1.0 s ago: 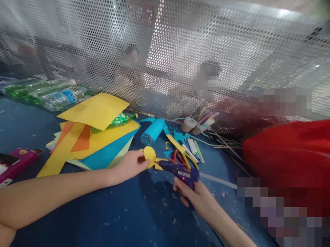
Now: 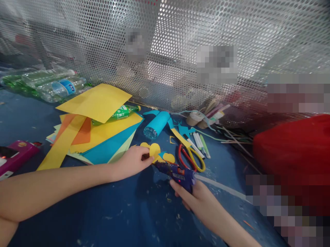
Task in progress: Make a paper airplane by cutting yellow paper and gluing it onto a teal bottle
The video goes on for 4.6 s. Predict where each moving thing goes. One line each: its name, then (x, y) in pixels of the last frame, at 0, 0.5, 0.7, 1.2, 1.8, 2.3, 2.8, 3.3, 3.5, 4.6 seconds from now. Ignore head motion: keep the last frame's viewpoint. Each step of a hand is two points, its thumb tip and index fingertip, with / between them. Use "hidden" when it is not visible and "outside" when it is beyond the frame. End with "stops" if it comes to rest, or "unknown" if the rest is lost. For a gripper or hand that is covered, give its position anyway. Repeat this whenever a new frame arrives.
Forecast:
dark blue hot glue gun: (179, 174) (179, 174) (183, 171) (186, 169) (218, 162) (231, 165) (222, 170) stops
rounded yellow paper cutout: (169, 158) (169, 158) (169, 158) (169, 158) (169, 158) (169, 158) (169, 158) (170, 161) (169, 163) (159, 165)
left hand: (154, 157)/(145, 163) (153, 156)/(144, 162) (153, 157)/(145, 163) (153, 156)/(145, 162) (152, 155)/(144, 162) (152, 153)/(145, 161) (150, 150)/(146, 160) (151, 153)/(148, 157) (150, 153)/(148, 158) (150, 156)/(146, 160)
right hand: (170, 180)/(175, 190) (171, 179)/(174, 186) (173, 176)/(174, 183) (176, 173)/(181, 187) (220, 155)/(204, 165) (229, 157)/(227, 169) (199, 160)/(205, 170) (171, 158)/(165, 153) (167, 158)/(163, 157) (160, 161)/(156, 158)

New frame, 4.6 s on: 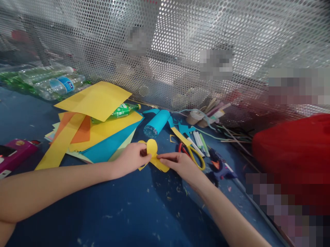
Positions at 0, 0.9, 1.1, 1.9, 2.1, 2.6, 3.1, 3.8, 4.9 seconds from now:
folded yellow paper cutout with rounded ends: (152, 148) (153, 150) (155, 151) (153, 148) (152, 147) (152, 148) (153, 148) (157, 144) (182, 128)
rounded yellow paper cutout: (160, 164) (161, 164) (161, 166) (156, 163) (156, 162) (156, 164) (161, 165) (176, 159) (210, 140)
left hand: (150, 155)/(146, 159) (151, 159)/(149, 159) (151, 159)/(149, 159) (151, 153)/(147, 159) (151, 153)/(146, 159) (151, 153)/(144, 159) (151, 150)/(147, 158) (153, 137)/(158, 138) (148, 127)/(165, 113)
right hand: (160, 159)/(156, 157) (160, 160)/(155, 157) (163, 157)/(157, 157) (158, 163)/(150, 162) (156, 164)/(148, 162) (159, 161)/(152, 161) (166, 150)/(164, 149) (166, 152)/(170, 146) (192, 137)/(188, 134)

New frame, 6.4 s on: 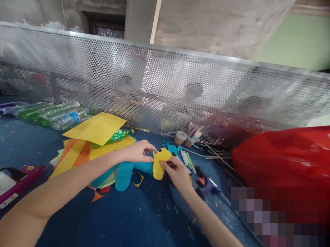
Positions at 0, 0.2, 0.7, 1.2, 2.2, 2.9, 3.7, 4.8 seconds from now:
dark blue hot glue gun: (207, 183) (207, 183) (206, 179) (207, 181) (193, 175) (182, 172) (181, 168) (179, 166)
folded yellow paper cutout with rounded ends: (162, 154) (162, 154) (156, 141) (158, 146) (152, 137) stops
rounded yellow paper cutout: (158, 170) (158, 170) (158, 155) (158, 161) (154, 148) (153, 149) stops
left hand: (153, 161)/(157, 153) (157, 160)/(156, 158) (154, 149)/(152, 152) (155, 154)/(154, 154) (151, 144)/(148, 149) stops
right hand: (161, 161)/(160, 159) (161, 161)/(160, 157) (201, 181)/(206, 193) (199, 182)/(210, 201) (184, 175)/(181, 179) (174, 175)/(184, 192) (173, 171)/(181, 184) (172, 169)/(180, 183)

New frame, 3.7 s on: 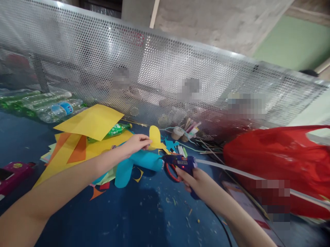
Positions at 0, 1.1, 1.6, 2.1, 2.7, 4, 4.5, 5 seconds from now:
dark blue hot glue gun: (182, 164) (180, 162) (178, 161) (197, 162) (202, 173) hidden (208, 181) (208, 181)
folded yellow paper cutout with rounded ends: (155, 134) (154, 135) (155, 135) (154, 135) (155, 136) (171, 139) (164, 145) (161, 144)
rounded yellow paper cutout: (156, 145) (156, 146) (156, 146) (155, 147) (155, 147) (168, 155) (161, 161) (157, 159)
left hand: (153, 142)/(150, 146) (152, 142)/(150, 146) (152, 142)/(150, 146) (152, 142)/(150, 146) (152, 143)/(150, 147) (151, 148)/(155, 145) (152, 156)/(154, 151) (155, 149)/(156, 147)
right hand: (175, 167)/(182, 180) (174, 166)/(181, 179) (171, 165)/(179, 178) (187, 162)/(187, 174) (199, 166)/(198, 175) (168, 147)/(167, 145) (163, 152)/(165, 153) (162, 152)/(164, 154)

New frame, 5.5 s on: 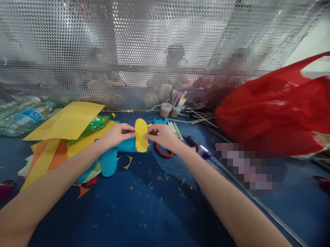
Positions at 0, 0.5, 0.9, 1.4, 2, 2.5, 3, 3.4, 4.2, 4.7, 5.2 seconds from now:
folded yellow paper cutout with rounded ends: (141, 128) (141, 129) (141, 129) (141, 129) (141, 128) (144, 130) (146, 131) (147, 132) (148, 134) (147, 137) (143, 112)
rounded yellow paper cutout: (142, 144) (142, 145) (141, 144) (141, 143) (142, 147) (143, 148) (146, 148) (147, 149) (148, 152) (148, 153) (147, 124)
teal paper-covered bottle with wings: (125, 145) (126, 145) (126, 145) (126, 145) (124, 145) (124, 146) (120, 145) (119, 146) (119, 147) (119, 148) (122, 128)
left hand: (137, 134)/(138, 132) (137, 135)/(138, 134) (137, 135)/(138, 135) (137, 135)/(138, 135) (139, 141)/(138, 137) (139, 142)/(138, 137) (122, 123)/(125, 123) (112, 134)/(110, 134) (105, 145)/(111, 135) (108, 146)/(112, 135) (110, 127)/(110, 124)
right hand: (145, 135)/(146, 136) (145, 135)/(146, 136) (144, 135)/(146, 136) (145, 136)/(146, 137) (145, 133)/(146, 134) (144, 138)/(147, 138) (141, 141)/(143, 137) (141, 140)/(141, 138) (138, 141)/(139, 138) (136, 143)/(138, 140) (168, 112)/(170, 112)

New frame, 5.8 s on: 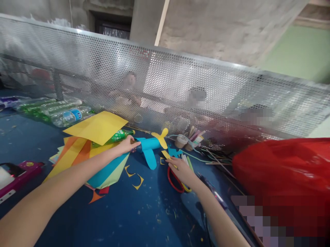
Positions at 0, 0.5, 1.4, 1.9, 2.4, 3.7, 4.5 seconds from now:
large yellow paper sheet: (98, 127) (98, 127) (98, 127) (96, 125) (97, 126) (93, 128) (101, 152)
small yellow paper offcut strip: (167, 156) (172, 158) (172, 161) (172, 161) (172, 161) (178, 156) (179, 162)
left hand: (142, 142)/(135, 141) (136, 145)/(138, 136) (136, 141)/(136, 141) (130, 137)/(127, 134) (120, 150)/(118, 150) (106, 139)/(111, 138) (130, 176)/(125, 178)
right hand: (169, 162)/(165, 161) (176, 158)/(172, 162) (179, 156)/(175, 156) (181, 152)/(179, 152) (181, 151)/(179, 152) (182, 156)/(182, 159) (185, 142)/(185, 144)

